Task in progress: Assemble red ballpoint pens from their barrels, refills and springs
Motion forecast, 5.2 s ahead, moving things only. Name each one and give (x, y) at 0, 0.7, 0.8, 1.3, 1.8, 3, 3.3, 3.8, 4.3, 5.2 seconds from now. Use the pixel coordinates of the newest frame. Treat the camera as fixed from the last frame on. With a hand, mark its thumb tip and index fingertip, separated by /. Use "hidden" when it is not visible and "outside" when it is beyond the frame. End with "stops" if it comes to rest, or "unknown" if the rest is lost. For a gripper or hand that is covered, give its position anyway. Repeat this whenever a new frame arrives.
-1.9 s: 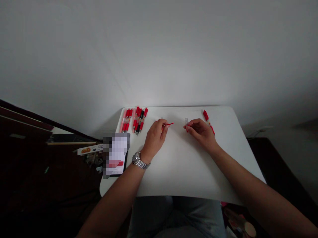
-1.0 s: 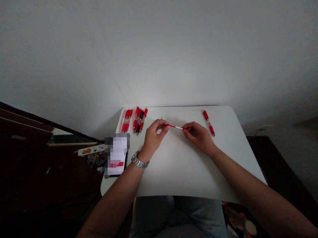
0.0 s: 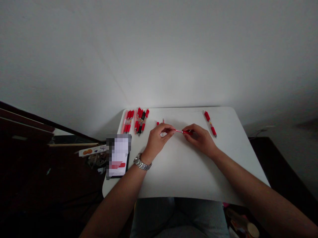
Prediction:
upper pen barrel with red clip: (186, 132) (185, 132) (185, 132) (189, 128) (191, 129) (190, 127) (190, 127) (190, 127) (190, 128) (187, 133)
clear pen barrel tube: hidden hidden hidden hidden hidden (155, 126) (155, 126) (155, 126) (156, 124) (169, 125)
left hand: (176, 132)/(174, 130) (175, 132)/(175, 129) (175, 132)/(175, 129) (172, 129)/(172, 128) (170, 128)/(171, 126) (158, 125)/(158, 123) (156, 126)/(156, 123) (156, 126)/(156, 124) (158, 124)/(158, 119) (172, 126)/(169, 124)
right hand: (185, 135)/(184, 133) (184, 134)/(184, 132) (184, 134)/(183, 132) (191, 128)/(191, 127) (191, 128)/(193, 126) (190, 130)/(191, 128) (190, 130)/(191, 128) (190, 130)/(191, 128) (189, 131)/(190, 129) (186, 135)/(186, 132)

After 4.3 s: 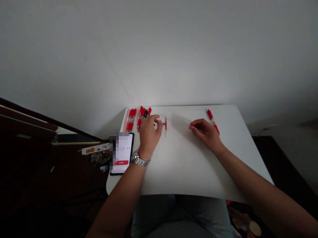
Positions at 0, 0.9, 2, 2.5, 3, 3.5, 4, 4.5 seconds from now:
upper pen barrel with red clip: (191, 126) (188, 130) stops
clear pen barrel tube: (157, 122) (171, 123) (173, 124) stops
left hand: (159, 122)/(160, 117) (173, 124)/(171, 122) (175, 126)/(174, 125) (175, 126)/(173, 125) (177, 128)/(176, 126) (176, 128)/(177, 125) (176, 127)/(176, 124) (173, 125)/(174, 123)
right hand: (191, 129)/(192, 126) (188, 132)/(188, 130) (188, 133)/(188, 131) (188, 133)/(187, 131) (187, 133)/(187, 131) (187, 134)/(186, 130) (190, 130)/(188, 131) (187, 134)/(188, 129)

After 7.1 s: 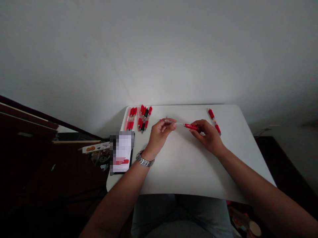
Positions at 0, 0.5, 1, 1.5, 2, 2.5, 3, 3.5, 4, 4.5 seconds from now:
clear pen barrel tube: (175, 124) (175, 124) (176, 124) (176, 125) (176, 126) (180, 122) stops
red ink refill: (166, 119) (166, 119) (166, 119) (166, 119) (166, 119) (166, 119) (166, 119) (166, 119) (168, 125) (173, 128)
left hand: (175, 125)/(175, 122) (176, 125)/(176, 123) (176, 126)/(176, 123) (177, 126)/(176, 124) (180, 129)/(180, 126) (166, 120)/(168, 117) (162, 122)/(164, 118) (167, 126)/(164, 127) (166, 128)/(166, 128) (168, 130)/(168, 131)
right hand: (191, 131)/(192, 127) (192, 130)/(191, 126) (191, 130)/(191, 128) (191, 131)/(191, 128) (189, 134)/(186, 131) (191, 131)/(190, 129) stops

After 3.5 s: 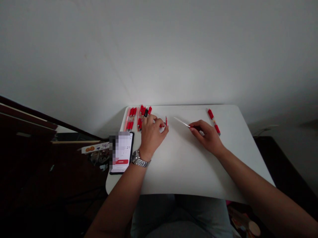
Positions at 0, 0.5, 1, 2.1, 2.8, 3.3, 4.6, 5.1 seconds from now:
red ink refill: (166, 125) (167, 125) (172, 128) (171, 127) (163, 116) (162, 116) (162, 119) (164, 119)
left hand: (166, 126)/(163, 127) (166, 128)/(166, 128) (167, 130)/(167, 131) (167, 131)/(168, 130) (166, 120)/(164, 121) (167, 120)/(163, 115) (168, 121)/(163, 120) (170, 122)/(168, 121)

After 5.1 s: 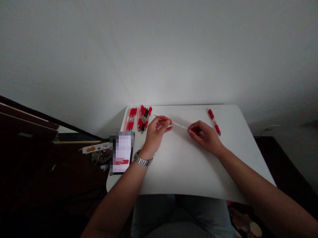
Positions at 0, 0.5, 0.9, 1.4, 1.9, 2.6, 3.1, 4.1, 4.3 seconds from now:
red ink refill: (164, 119) (170, 120) (171, 121) (176, 124) (177, 124) (178, 125) (178, 125) (181, 123) (181, 123)
left hand: (170, 122)/(168, 121) (169, 121)/(169, 120) (163, 118)/(162, 118) (170, 122)/(169, 121) (172, 123)/(170, 122) (173, 124)/(171, 124) (173, 124)/(170, 122) (161, 117)/(161, 118) (161, 120)/(161, 117)

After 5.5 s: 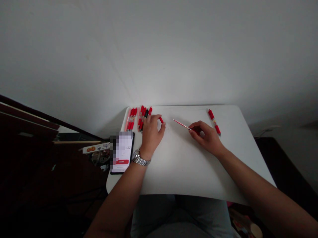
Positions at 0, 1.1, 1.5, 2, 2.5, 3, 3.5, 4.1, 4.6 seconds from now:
red pen grip with tip: (161, 120) (164, 119) (165, 119) (167, 121) (171, 123) (174, 125) (175, 126) (176, 126) (179, 125)
left hand: (164, 123)/(164, 117) (164, 119)/(159, 117) (166, 121)/(161, 116) (169, 122)/(165, 118) (173, 126)/(170, 121) (177, 128)/(176, 125) (178, 129)/(177, 127) (179, 129)/(179, 127) (176, 127)/(175, 125)

